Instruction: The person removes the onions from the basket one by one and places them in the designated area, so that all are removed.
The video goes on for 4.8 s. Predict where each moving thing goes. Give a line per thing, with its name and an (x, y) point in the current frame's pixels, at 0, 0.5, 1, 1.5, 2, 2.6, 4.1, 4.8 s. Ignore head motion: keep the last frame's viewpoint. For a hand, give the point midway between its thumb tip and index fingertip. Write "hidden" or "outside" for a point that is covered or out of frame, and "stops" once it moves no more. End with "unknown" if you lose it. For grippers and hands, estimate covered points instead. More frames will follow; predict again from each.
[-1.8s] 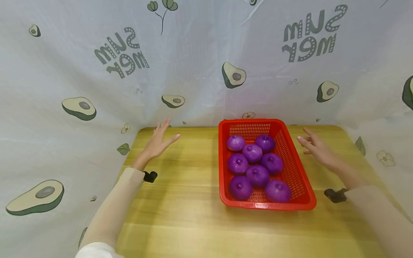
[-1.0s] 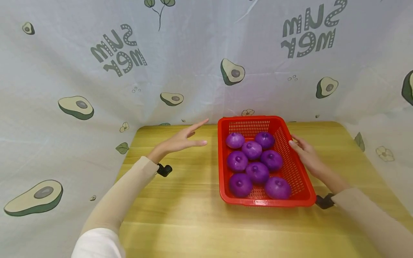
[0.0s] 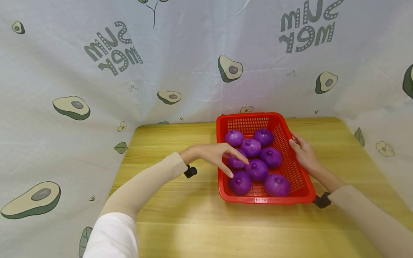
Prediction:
purple onion: (240, 183) (240, 183) (241, 183) (240, 184) (240, 184) (246, 181) (206, 132) (189, 134)
left hand: (249, 171) (251, 180) (253, 185) (252, 188) (252, 189) (258, 183) (214, 129) (197, 130)

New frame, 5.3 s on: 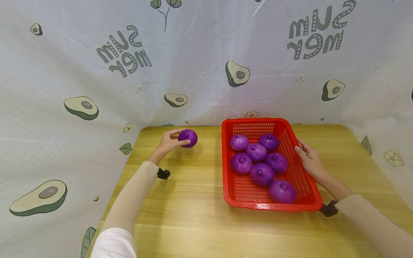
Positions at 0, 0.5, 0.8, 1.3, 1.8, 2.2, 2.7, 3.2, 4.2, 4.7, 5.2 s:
left hand: (195, 135) (190, 137) (189, 138) (188, 139) (187, 135) (196, 125) (215, 120) (243, 123) (279, 157) (281, 168) (278, 173)

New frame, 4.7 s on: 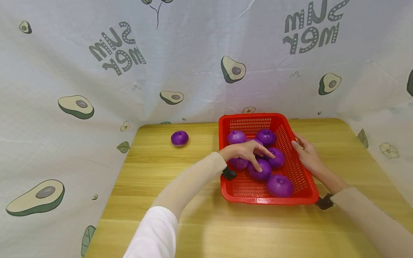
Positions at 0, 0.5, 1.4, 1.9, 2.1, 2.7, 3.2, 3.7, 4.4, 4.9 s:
purple onion: (259, 170) (260, 170) (259, 170) (266, 163) (268, 157) (254, 129) (237, 119) (219, 115) (206, 125) (204, 131)
left hand: (277, 164) (275, 169) (274, 171) (281, 161) (281, 153) (266, 124) (247, 113) (226, 109) (213, 119) (212, 126)

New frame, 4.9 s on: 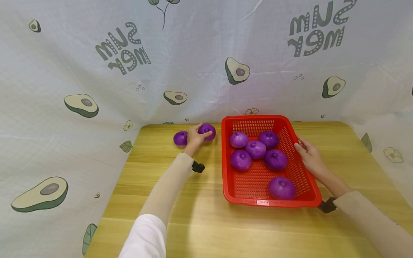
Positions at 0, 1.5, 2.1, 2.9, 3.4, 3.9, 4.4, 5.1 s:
purple onion: (282, 188) (282, 188) (282, 188) (282, 188) (282, 188) (283, 187) (283, 188) (285, 178)
left hand: (214, 127) (220, 119) (256, 124) (292, 171) (295, 183) (296, 188) (296, 189) (299, 177)

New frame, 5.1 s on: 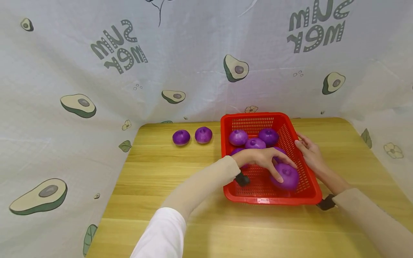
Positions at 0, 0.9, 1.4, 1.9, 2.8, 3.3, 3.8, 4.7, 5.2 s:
purple onion: (285, 176) (260, 145) (233, 136) (209, 137) (189, 148) (189, 151) stops
left hand: (299, 175) (271, 142) (241, 132) (218, 134) (198, 144) (198, 148) (197, 149) (202, 131) (233, 122)

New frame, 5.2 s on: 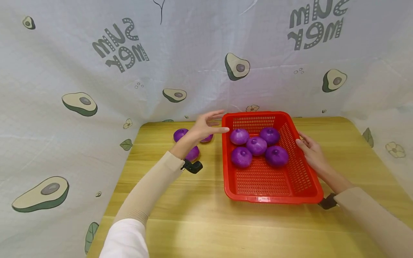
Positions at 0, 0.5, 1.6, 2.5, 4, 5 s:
purple onion: (276, 156) (276, 156) (276, 156) (279, 153) (257, 130) (205, 120)
left hand: (235, 120) (267, 127) (292, 148) (292, 153) (269, 128) (215, 118)

